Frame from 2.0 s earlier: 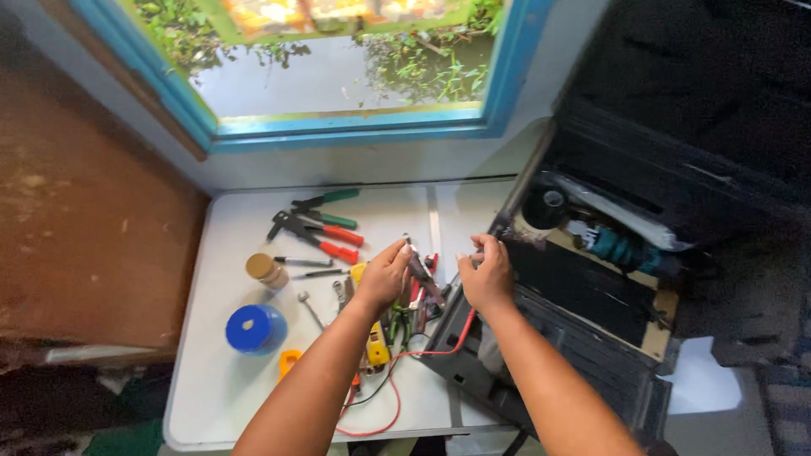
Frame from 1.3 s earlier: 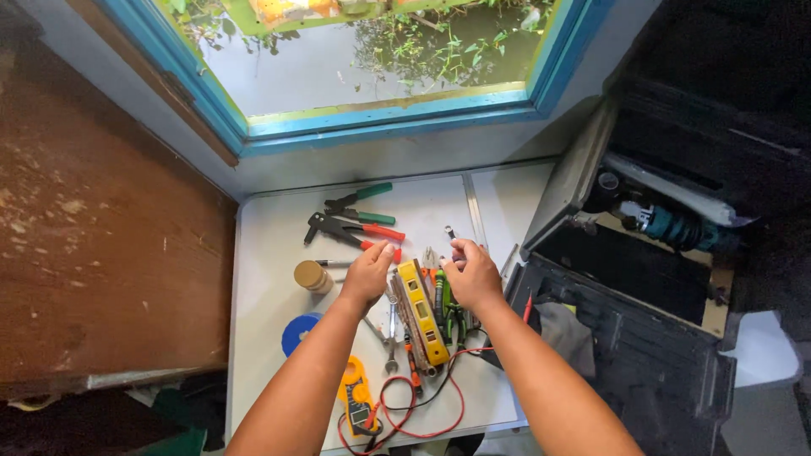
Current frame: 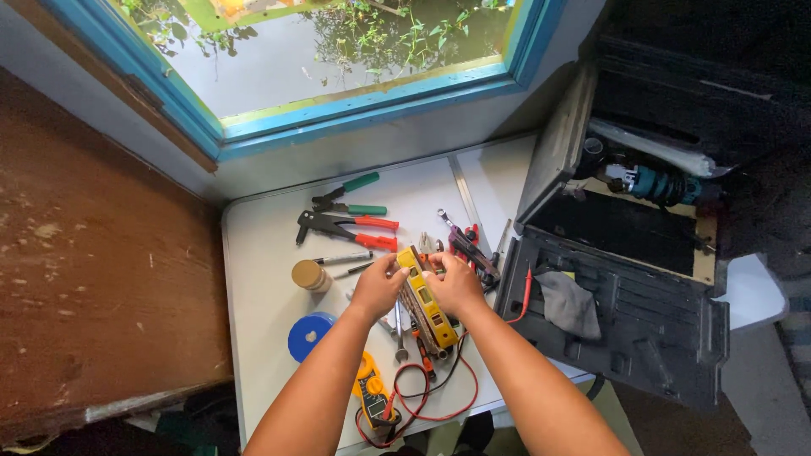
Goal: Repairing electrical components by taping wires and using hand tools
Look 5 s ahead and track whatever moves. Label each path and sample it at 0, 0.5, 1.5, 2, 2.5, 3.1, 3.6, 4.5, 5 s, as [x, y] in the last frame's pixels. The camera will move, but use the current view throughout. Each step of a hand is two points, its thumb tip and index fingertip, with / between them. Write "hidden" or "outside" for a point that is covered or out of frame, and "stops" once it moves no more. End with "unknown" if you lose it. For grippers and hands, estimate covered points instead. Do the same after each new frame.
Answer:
blue plastic jar of screws: [316, 339] [316, 339] [333, 333] [391, 296] [457, 295] [517, 285] [525, 282] [529, 274] [521, 274]
blue round jar lid: [310, 338] [310, 338] [326, 325] [410, 285] [538, 279] [590, 279] [666, 303] stops
left hand: [413, 269]/[400, 256] [315, 300]/[309, 297] [298, 320]/[315, 319] [365, 270]/[403, 276] [438, 257]/[476, 279] [491, 253]/[520, 261] [497, 252]/[529, 258] [524, 267]/[504, 247] [521, 273]/[498, 249]
right hand: [424, 275]/[429, 262] [363, 321]/[358, 292] [331, 357]/[335, 295] [385, 307]/[420, 253] [476, 299]/[489, 228] [564, 273]/[562, 276] [576, 252]/[554, 244] [549, 260]/[550, 246] [518, 279]/[522, 269]

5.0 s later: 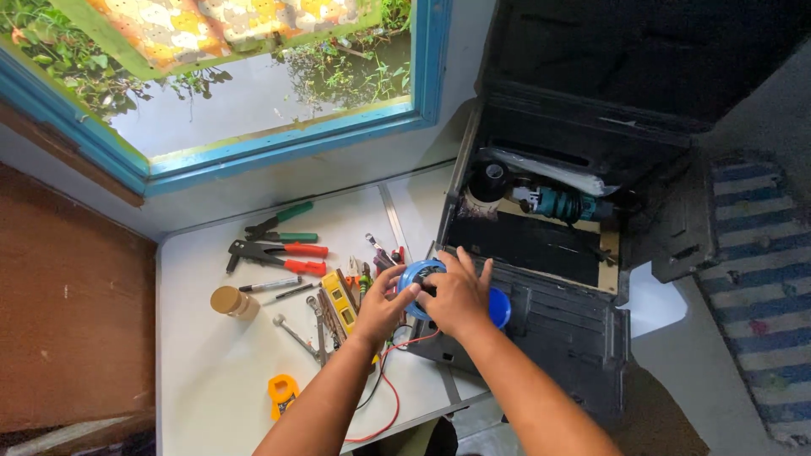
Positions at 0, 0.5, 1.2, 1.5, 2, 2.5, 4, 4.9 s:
blue plastic jar of screws: [422, 289] [416, 284] [422, 265] [426, 265] [431, 261] [418, 276] [415, 284] [410, 279]
left hand: [418, 287]/[404, 266] [399, 283]/[392, 259] [404, 261]/[396, 239] [406, 256]/[404, 238] [415, 256]/[402, 234] [412, 273]/[393, 256] [402, 274]/[399, 265] [394, 266]/[393, 269]
right hand: [417, 293]/[424, 284] [423, 290]/[438, 258] [446, 263]/[447, 242] [449, 265]/[450, 245] [453, 263]/[465, 236] [429, 293]/[433, 292] [413, 294]/[417, 272] [481, 273]/[490, 273]

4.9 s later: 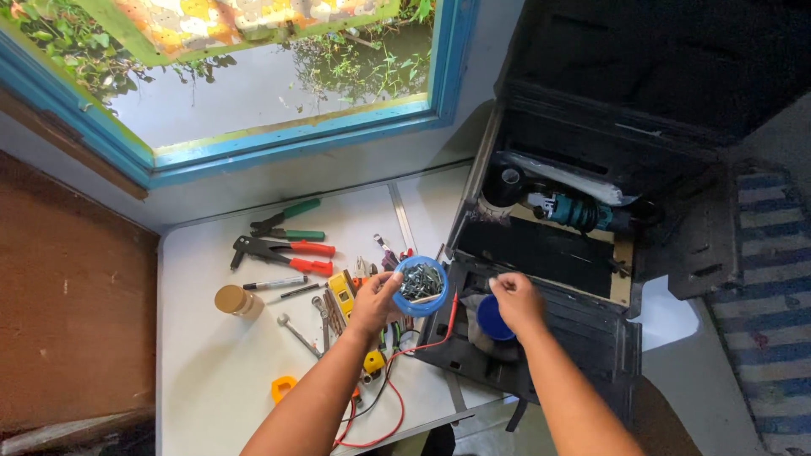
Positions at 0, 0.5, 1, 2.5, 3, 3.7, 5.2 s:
blue plastic jar of screws: [419, 286] [435, 311] [442, 314] [425, 325] stops
blue round jar lid: [495, 317] [509, 308] [508, 285] [438, 294] [402, 306] [422, 299] [406, 293]
grey and yellow cloth: [485, 329] [485, 329] [485, 329] [479, 270] [407, 265] [431, 260] [414, 278]
left hand: [404, 273]/[401, 274] [419, 300]/[415, 306] [418, 297]/[411, 299] [416, 282]/[420, 289] [389, 256]/[393, 258] [404, 266]/[408, 254] [393, 261]/[396, 246]
right hand: [490, 281]/[499, 280] [519, 312]/[523, 309] [513, 291]/[517, 284] [480, 287]/[492, 268] [406, 283]/[399, 267] [434, 276]/[422, 272] [410, 304]/[400, 286]

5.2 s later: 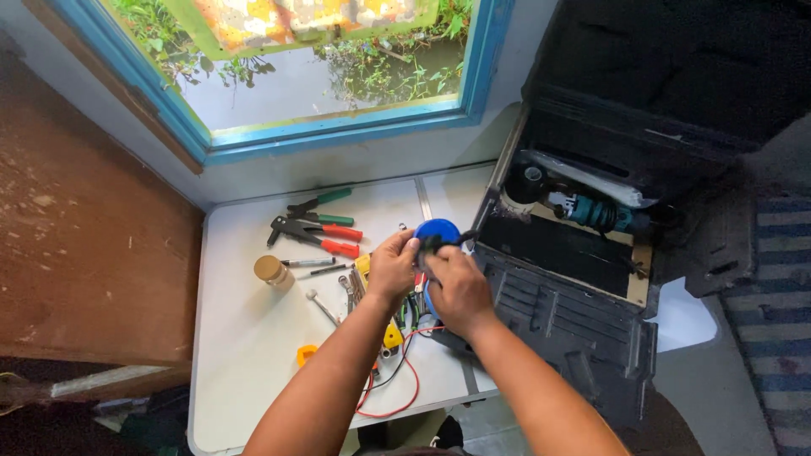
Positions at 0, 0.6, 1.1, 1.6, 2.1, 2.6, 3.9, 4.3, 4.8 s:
blue round jar lid: [437, 239] [432, 237] [430, 236] [427, 243] [424, 246] [420, 241] [428, 244] [432, 243] [417, 252]
grey and yellow cloth: [438, 252] [457, 237] [451, 240] [468, 223] [440, 229] [438, 249] [456, 247] [458, 270] [436, 231]
left hand: [419, 239]/[422, 227] [414, 234]/[415, 222] [409, 233]/[410, 220] [405, 235]/[406, 225] [407, 239]/[409, 228] [404, 238]/[405, 225] [405, 233]/[413, 227] [415, 247]/[421, 243] [423, 245]/[427, 249]
right hand: [433, 279]/[425, 262] [456, 260]/[449, 252] [455, 264]/[447, 248] [467, 249]/[462, 236] [439, 253]/[438, 238] [453, 242]/[451, 231] [436, 248]/[447, 210] [456, 224]/[451, 225] [420, 259]/[416, 238]

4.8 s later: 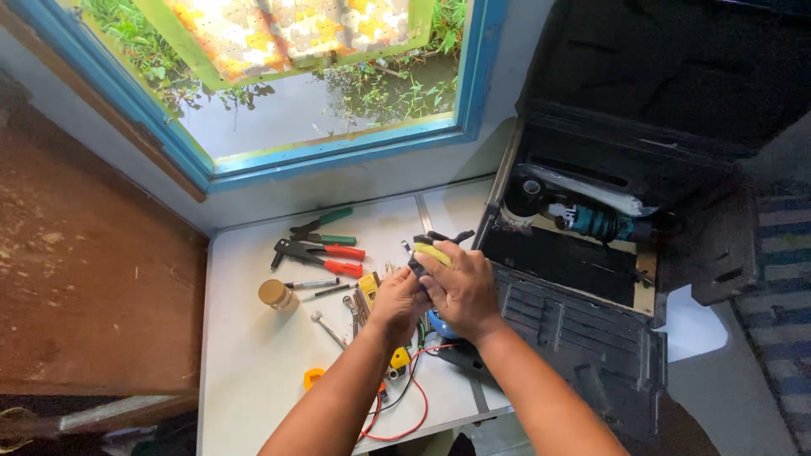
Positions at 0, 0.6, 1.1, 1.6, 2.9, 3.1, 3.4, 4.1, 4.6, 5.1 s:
blue plastic jar of screws: [441, 323] [441, 323] [441, 323] [441, 323] [441, 323] [449, 308] [448, 301] [484, 252] [491, 272] [489, 277]
blue round jar lid: [419, 270] [425, 275] [425, 262] [441, 291] [453, 310] [452, 310] [452, 308] [491, 251] [487, 262] [491, 262]
grey and yellow cloth: [437, 252] [441, 264] [470, 266] [512, 301] [523, 331] stops
left hand: [426, 264]/[429, 267] [409, 264]/[419, 270] [399, 253]/[409, 258] [435, 278]/[436, 280] [440, 307]/[435, 303] [441, 306]/[437, 301] [433, 301]/[434, 302] [445, 250]/[471, 259] [496, 313]/[470, 236] [488, 317]/[463, 239]
right hand: [423, 279]/[418, 257] [434, 290]/[429, 279] [473, 258]/[470, 250] [513, 295]/[514, 278] [457, 334]/[464, 281] [448, 338]/[456, 276] [445, 332]/[460, 277] [470, 290]/[499, 221] [475, 305]/[491, 231] [493, 297]/[479, 236]

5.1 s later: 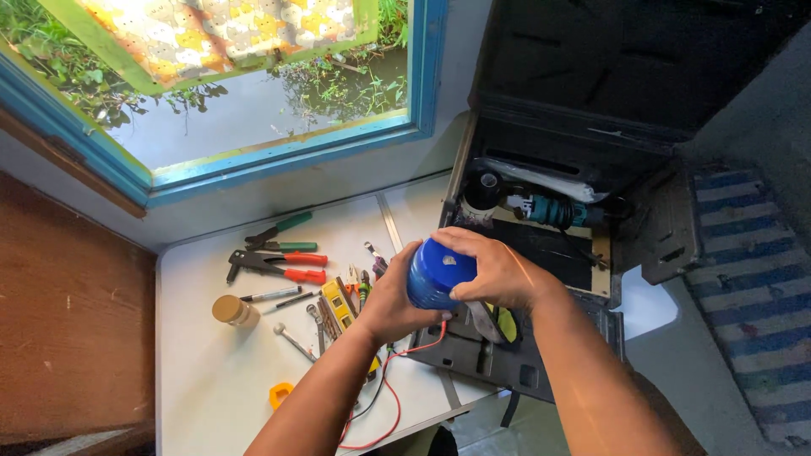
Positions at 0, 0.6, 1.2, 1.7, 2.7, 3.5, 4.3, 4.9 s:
blue plastic jar of screws: [436, 281] [436, 291] [447, 286] [457, 289] [441, 298] [447, 299] [443, 300] [454, 307]
blue round jar lid: [447, 261] [440, 264] [452, 261] [458, 266] [443, 269] [448, 274] [442, 271] [454, 277]
left hand: [447, 317]/[419, 239] [451, 322]/[419, 247] [462, 316]/[422, 242] [470, 322]/[433, 245] [455, 331]/[417, 250] [461, 330]/[424, 252] [455, 329]/[420, 252] [465, 333]/[428, 255]
right hand: [451, 296]/[434, 235] [419, 272]/[447, 242] [451, 301]/[462, 220] [443, 300]/[462, 237] [426, 301]/[440, 239] [435, 311]/[434, 245] [422, 276]/[433, 242] [438, 289]/[444, 242]

